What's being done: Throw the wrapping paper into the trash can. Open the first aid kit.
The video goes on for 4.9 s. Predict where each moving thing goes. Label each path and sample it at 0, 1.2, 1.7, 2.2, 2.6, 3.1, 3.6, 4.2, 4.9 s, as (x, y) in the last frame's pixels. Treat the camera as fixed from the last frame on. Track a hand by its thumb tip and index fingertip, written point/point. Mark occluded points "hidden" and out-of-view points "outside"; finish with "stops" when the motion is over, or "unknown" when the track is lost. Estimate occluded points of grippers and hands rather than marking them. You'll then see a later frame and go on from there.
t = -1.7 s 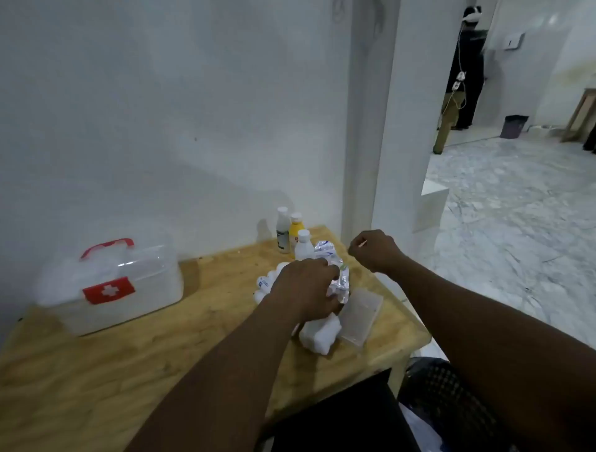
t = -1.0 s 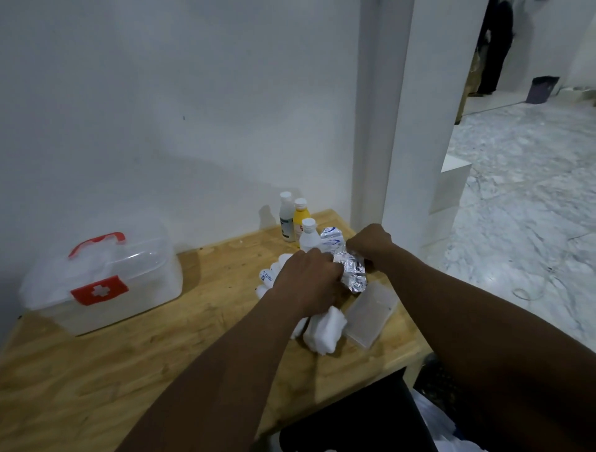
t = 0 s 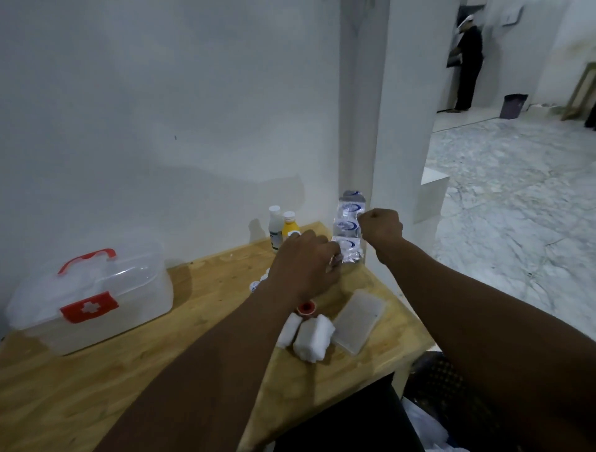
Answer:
white first aid box with clear lid and red handle: (93, 300) (93, 300) (93, 300) (93, 300) (93, 300) (93, 300) (137, 296) (150, 303) (155, 324)
silver foil wrapper with blue print: (350, 214) (483, 418) (457, 428) (457, 428) hidden hidden hidden hidden hidden
crumpled silver foil wrapper: (346, 251) (469, 441) (449, 448) (449, 448) hidden hidden hidden hidden hidden
left hand: (340, 262)/(332, 261) (474, 421)/(467, 419) (474, 396)/(462, 383) (487, 296)/(494, 291) (247, 241)/(255, 233) (57, 302)/(50, 286) (137, 294)/(136, 292) (148, 297)/(120, 274) (95, 246)/(60, 238)
right hand: (366, 217)/(360, 226) (503, 423)/(505, 431) (496, 396)/(489, 400) (492, 270)/(481, 268) (323, 217)/(316, 223) (119, 281)/(134, 291) (155, 266)/(162, 286) (145, 266)/(150, 267) (148, 216)/(166, 214)

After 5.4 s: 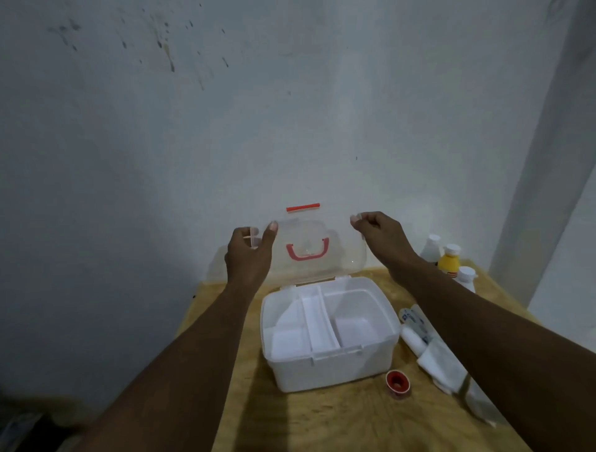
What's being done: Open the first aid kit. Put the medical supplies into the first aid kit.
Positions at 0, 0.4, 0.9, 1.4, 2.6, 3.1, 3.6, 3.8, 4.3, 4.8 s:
white first aid box with clear lid and red handle: (328, 331) (331, 340) (330, 332) (330, 331) (344, 327) (346, 329) (345, 334) (344, 333) (346, 335) (330, 333)
flat translucent plastic case: (564, 392) (564, 392) (564, 392) (564, 392) (524, 383) (442, 261) (362, 310) (360, 316) hidden hidden
left hand: (274, 221)/(259, 231) (281, 256)/(259, 253) (278, 268)/(258, 271) (269, 306)/(272, 306) (286, 302)/(293, 305) (292, 300)/(296, 311) (290, 300)/(301, 318) (288, 302)/(300, 321) (287, 301)/(299, 320) (272, 300)/(283, 317)
right hand: (353, 216)/(355, 219) (348, 259)/(357, 250) (367, 270)/(370, 273) (387, 287)/(380, 285) (492, 364)/(531, 348) (436, 234)/(457, 215) (360, 319)/(373, 296) (376, 317)/(373, 304) (354, 277)/(355, 320) (316, 272)/(315, 308)

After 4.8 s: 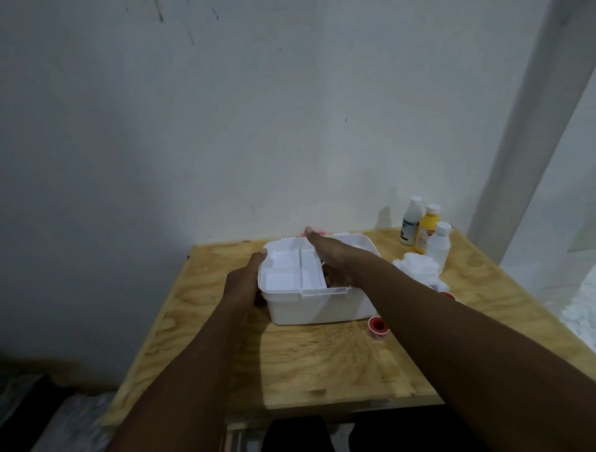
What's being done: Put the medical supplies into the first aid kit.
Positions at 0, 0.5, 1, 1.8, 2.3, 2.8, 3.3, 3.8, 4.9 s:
white first aid box with clear lid and red handle: (318, 281) (332, 293) (345, 301) (364, 316) stops
left hand: (264, 252)/(274, 269) (272, 248)/(277, 267) (277, 252)/(277, 262) (274, 253)/(275, 264) (279, 241)/(273, 249) (303, 252)/(295, 246) (297, 253)/(293, 251) (296, 254)/(293, 253) (296, 254)/(294, 258)
right hand: (306, 226)/(304, 261) (321, 254)/(323, 262) (345, 256)/(345, 249) (376, 248)/(376, 245) (395, 242)/(389, 243) (435, 289)/(441, 287) (431, 292)/(440, 291) (430, 292)/(440, 293) (416, 296)/(413, 287)

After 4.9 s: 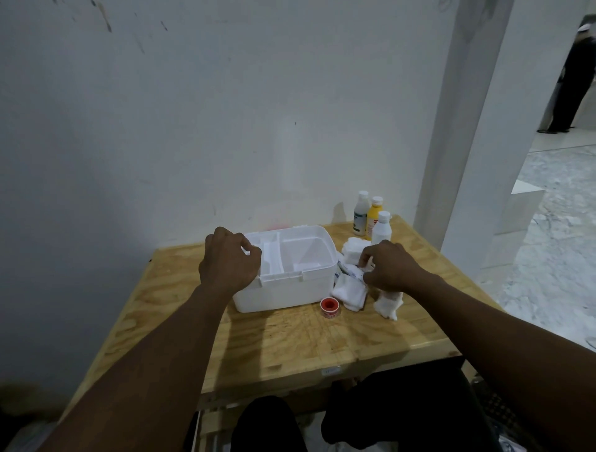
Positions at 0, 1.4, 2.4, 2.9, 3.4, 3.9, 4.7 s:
red and white tape roll: (330, 307) (330, 307) (330, 307) (330, 307) (330, 307) (330, 307) (341, 291)
red and white tape roll: (390, 278) (390, 278) (390, 278) (390, 278) (390, 278) (390, 278) (385, 248)
wrapped bandage roll with blue print: hidden (366, 265) (338, 225) (265, 260) stops
left hand: (253, 246)/(251, 250) (252, 245)/(250, 250) (244, 246)/(245, 251) (229, 242)/(229, 232) (236, 244)/(232, 233) (328, 276)/(320, 266) (345, 294)/(333, 291)
right hand: (363, 277)/(360, 270) (365, 275)/(365, 257) (335, 228)/(338, 215) (260, 264)/(265, 250) (264, 251)/(264, 248) (392, 258)/(395, 262) (382, 249)/(388, 255)

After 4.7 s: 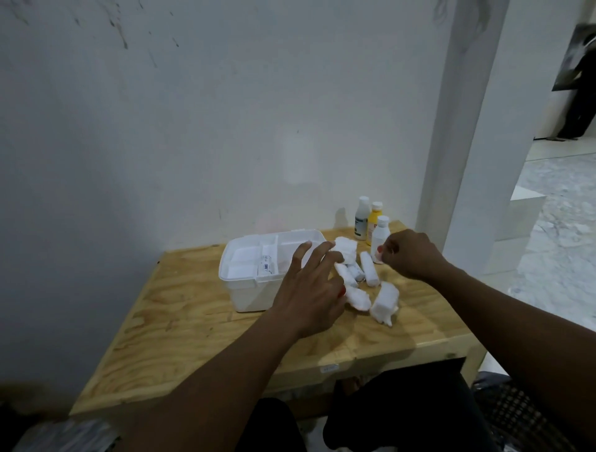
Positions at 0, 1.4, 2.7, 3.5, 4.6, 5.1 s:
red and white tape roll: (340, 292) (264, 248) (267, 253) stops
red and white tape roll: (382, 250) (271, 241) stops
thick white cotton pad: (385, 303) hidden (396, 302) (401, 265) (384, 235) (267, 237)
small white cotton pad: (346, 247) hidden (355, 246) (348, 234) (334, 214) (252, 220)
left hand: (344, 295)/(332, 291) (269, 247)/(265, 246) (354, 249)/(353, 230) (355, 244)/(353, 229) (336, 213)/(337, 206) (249, 214)/(250, 208)
right hand: (380, 252)/(386, 258) (278, 242)/(268, 240) (385, 297)/(396, 295) (393, 263)/(389, 261) (388, 236)/(384, 228) (275, 241)/(275, 230)

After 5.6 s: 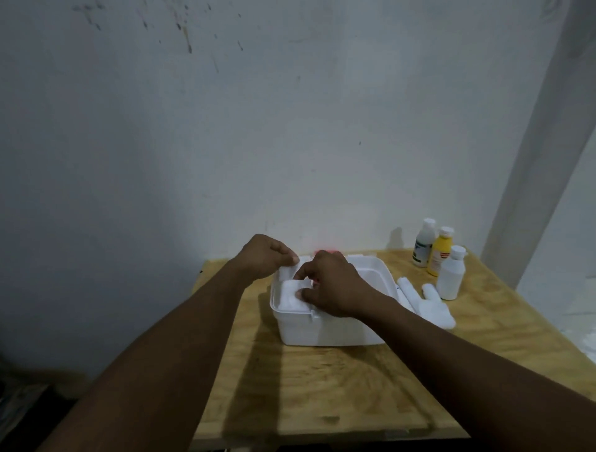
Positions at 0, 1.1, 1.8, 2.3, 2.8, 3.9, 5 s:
square white cotton pad: (413, 348) (413, 348) (414, 347) (437, 343) (377, 266) (290, 296) (301, 304)
small white cotton pad: hidden hidden (479, 312) (505, 299) (396, 236) (283, 280) hidden
left hand: (295, 263)/(296, 261) (294, 263)/(294, 263) (432, 300)/(424, 286) (440, 289)/(437, 279) (330, 230)/(339, 223) (281, 259)/(296, 256) (349, 254)/(360, 256)
right hand: (295, 291)/(293, 276) (312, 272)/(309, 274) (428, 342)/(433, 344) (451, 342)/(457, 336) (401, 267)/(395, 263) (301, 301)/(287, 298) (418, 258)/(405, 252)

